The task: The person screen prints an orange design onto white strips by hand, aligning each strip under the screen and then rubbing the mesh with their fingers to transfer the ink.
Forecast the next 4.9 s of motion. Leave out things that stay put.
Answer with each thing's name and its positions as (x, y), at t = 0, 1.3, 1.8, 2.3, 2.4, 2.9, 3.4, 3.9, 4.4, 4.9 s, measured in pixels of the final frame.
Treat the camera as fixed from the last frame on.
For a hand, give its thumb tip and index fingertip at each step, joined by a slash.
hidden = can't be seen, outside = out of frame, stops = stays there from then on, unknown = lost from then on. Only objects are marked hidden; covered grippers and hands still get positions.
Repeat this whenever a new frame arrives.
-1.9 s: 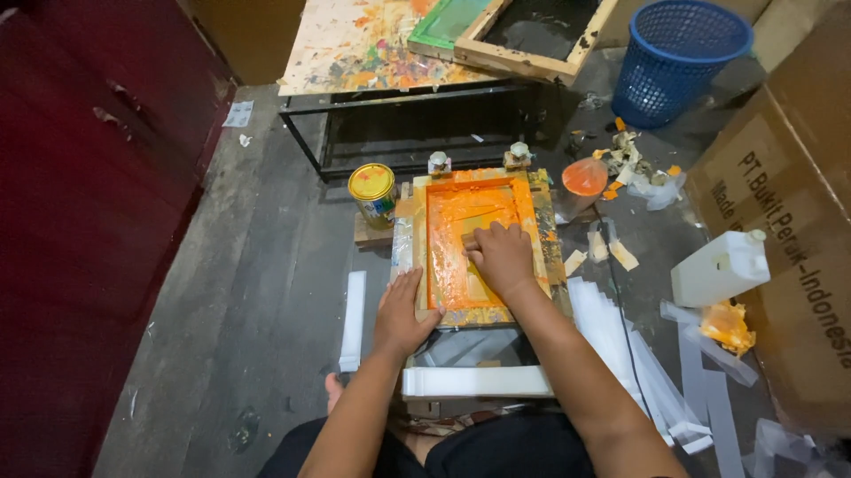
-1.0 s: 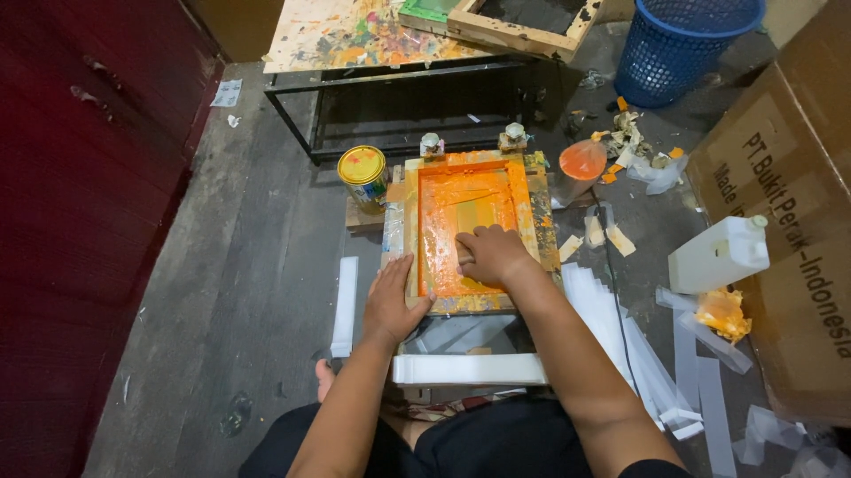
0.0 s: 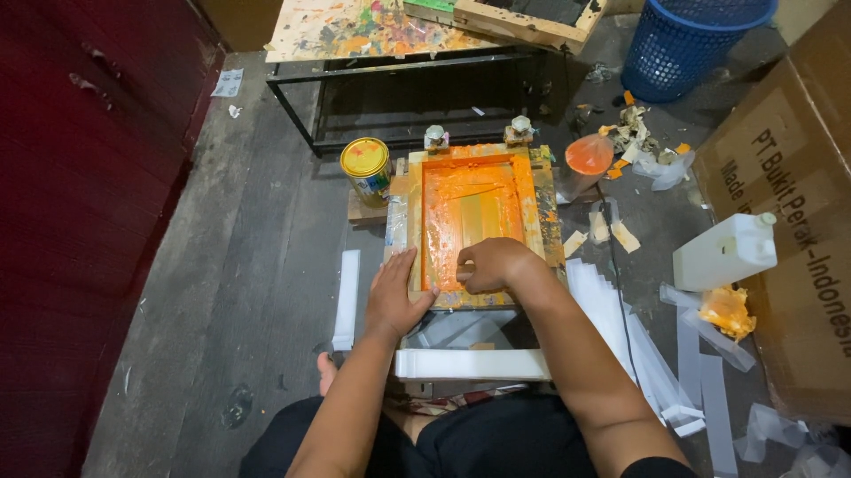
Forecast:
small wooden squeegee: (469, 272) (466, 277) (465, 260) (475, 232) (476, 234) (476, 243) (471, 262) (466, 276) (469, 237) (471, 245)
right hand: (475, 288)/(460, 268) (481, 288)/(460, 277) (477, 272)/(458, 261) (481, 240)/(466, 220) (480, 244)/(469, 225) (481, 253)/(468, 227) (481, 275)/(470, 269) (477, 285)/(468, 285) (473, 249)/(468, 242) (474, 255)/(460, 230)

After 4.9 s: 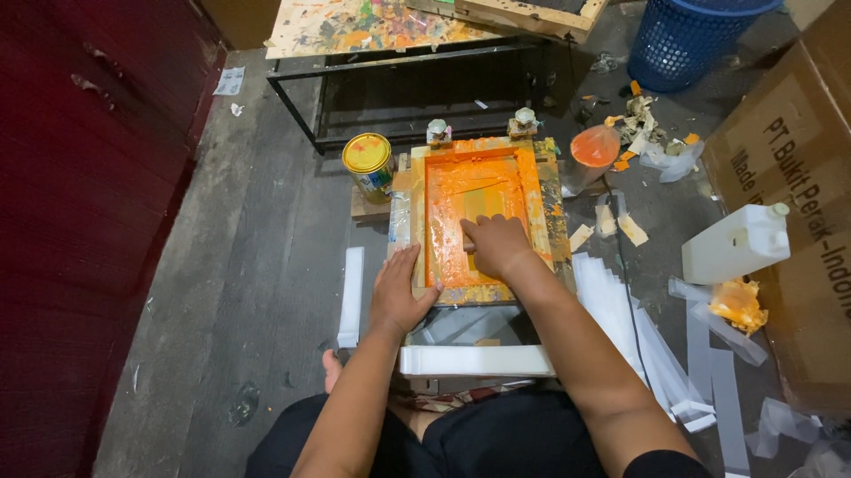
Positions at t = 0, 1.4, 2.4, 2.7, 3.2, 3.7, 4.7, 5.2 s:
small wooden squeegee: (475, 240) (467, 269) (475, 246) (473, 264) (471, 234) stops
right hand: (478, 251)/(463, 226) (476, 279)/(469, 277) (486, 256)/(472, 243) (484, 274)/(477, 273) (474, 242)/(476, 246) (481, 251)/(471, 231) (470, 252)/(470, 250) (480, 253)/(468, 223)

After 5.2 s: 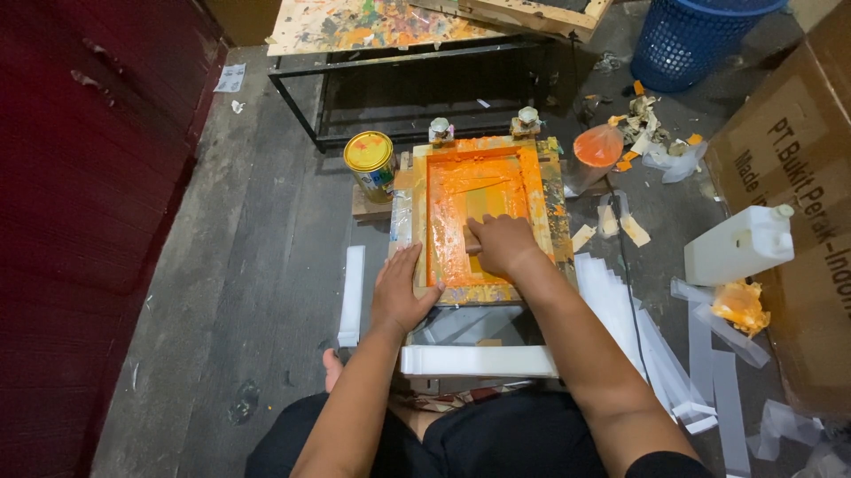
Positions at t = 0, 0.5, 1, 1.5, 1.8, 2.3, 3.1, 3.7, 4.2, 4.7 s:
small wooden squeegee: (476, 239) (476, 244) (472, 273) (465, 249) (478, 223) (471, 249) (466, 242) (473, 238) (472, 273) (471, 230)
right hand: (482, 253)/(470, 223) (482, 257)/(476, 247) (476, 282)/(475, 280) (473, 262)/(470, 254) (484, 238)/(478, 221) (486, 263)/(471, 242) (479, 254)/(476, 251) (484, 248)/(473, 227) (490, 284)/(473, 275) (480, 239)/(464, 224)

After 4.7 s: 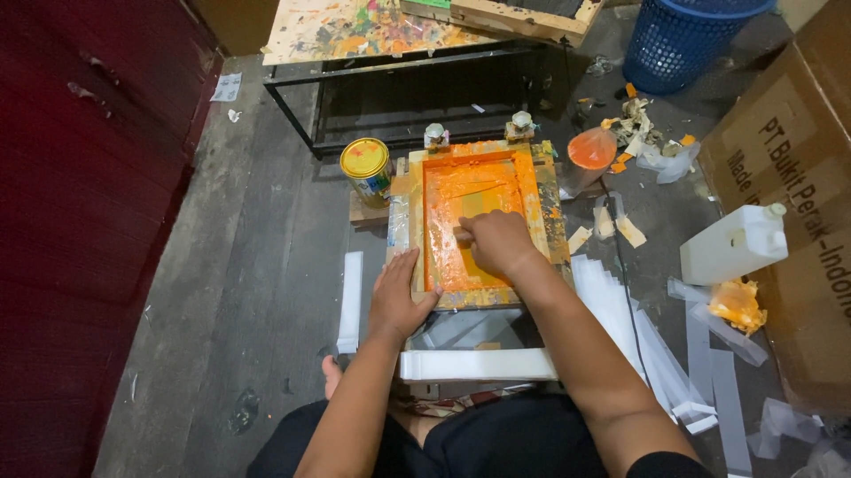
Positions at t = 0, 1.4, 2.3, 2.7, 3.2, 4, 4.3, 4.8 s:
small wooden squeegee: (467, 234) (468, 246) (459, 259) (463, 278) (462, 252) (460, 242) (461, 260) (460, 228)
right hand: (476, 242)/(460, 228) (474, 258)/(464, 231) (461, 271)/(447, 238) (474, 286)/(468, 282) (463, 265)/(451, 235) (469, 256)/(456, 231) (466, 273)/(457, 248) (468, 241)/(458, 217)

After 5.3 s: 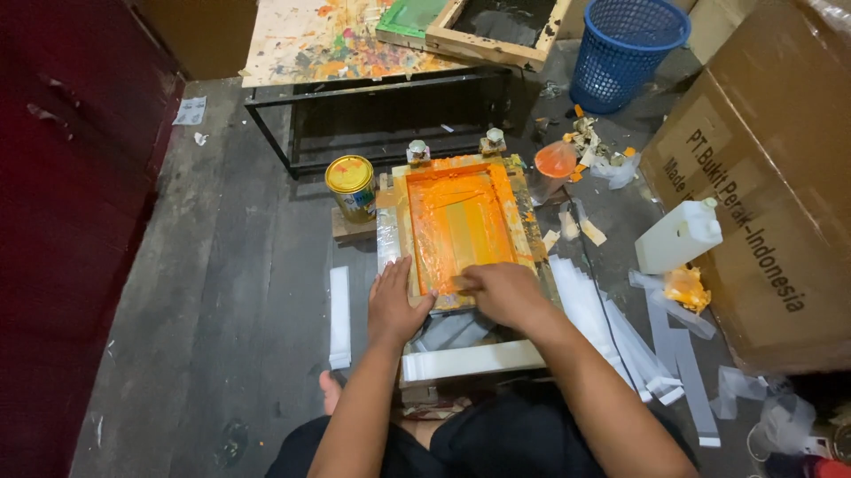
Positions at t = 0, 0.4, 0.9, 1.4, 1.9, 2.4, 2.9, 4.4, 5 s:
small wooden squeegee: (468, 283) (529, 264) (523, 271) (520, 264) (525, 247) (526, 228) (527, 225) (520, 271) (520, 271)
orange-inked wooden screen frame: (460, 231) (460, 231) (462, 233) (464, 231) (461, 223) (460, 209) (459, 208) (458, 233) (458, 229)
translucent white strip: hidden hidden hidden hidden (487, 297) (487, 297) hidden (424, 358) (462, 405)
left hand: (437, 292)/(410, 259) (438, 294)/(410, 259) (439, 293)/(410, 260) (456, 317)/(399, 258) (447, 310)/(396, 261) (422, 287)/(400, 265) (479, 310)/(472, 281) (383, 370)/(378, 352) (408, 400)/(406, 375)
right hand: (477, 291)/(466, 278) (543, 285)/(519, 249) (506, 313)/(498, 264) (498, 305)/(492, 270) (496, 289)/(500, 262) (492, 267)/(505, 238) (493, 266)/(509, 230) (461, 353)/(464, 308) (430, 397)/(430, 387)

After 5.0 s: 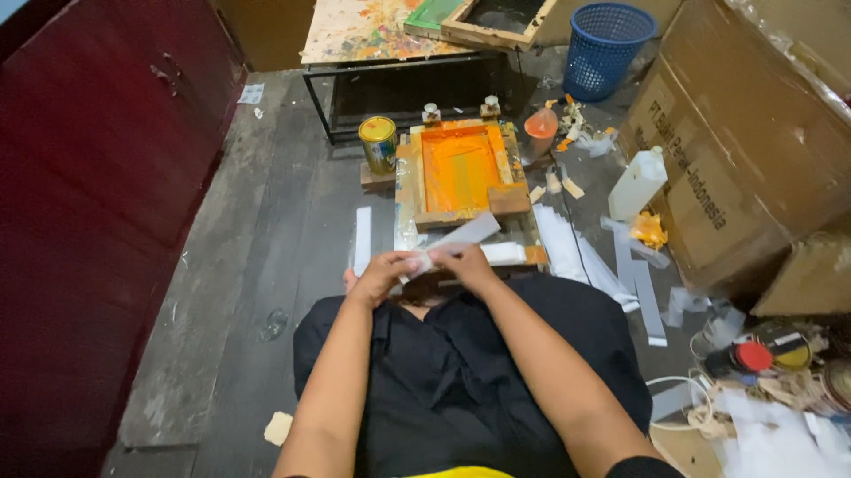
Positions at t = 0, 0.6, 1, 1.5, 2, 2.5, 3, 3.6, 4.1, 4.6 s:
translucent white strip: (453, 243) (394, 272) (371, 295) (385, 249) (434, 211) (469, 195) (480, 192) (495, 194) (457, 196) (449, 192)
left hand: (417, 263)/(416, 253) (357, 287)/(351, 275) (341, 301)/(336, 295) (349, 281)/(346, 276) (389, 262)/(390, 254) (418, 244)/(416, 238) (439, 245)/(430, 243) (437, 250)/(425, 248) (388, 236)/(373, 228) (386, 232)/(369, 220)
right hand: (432, 256)/(433, 255) (430, 240)/(436, 230) (412, 279)/(411, 271) (440, 238)/(434, 232) (471, 208)/(476, 197) (472, 210)/(465, 204) (442, 233)/(434, 229) (451, 229)/(443, 227) (479, 209)/(472, 208) (486, 203)/(480, 199)

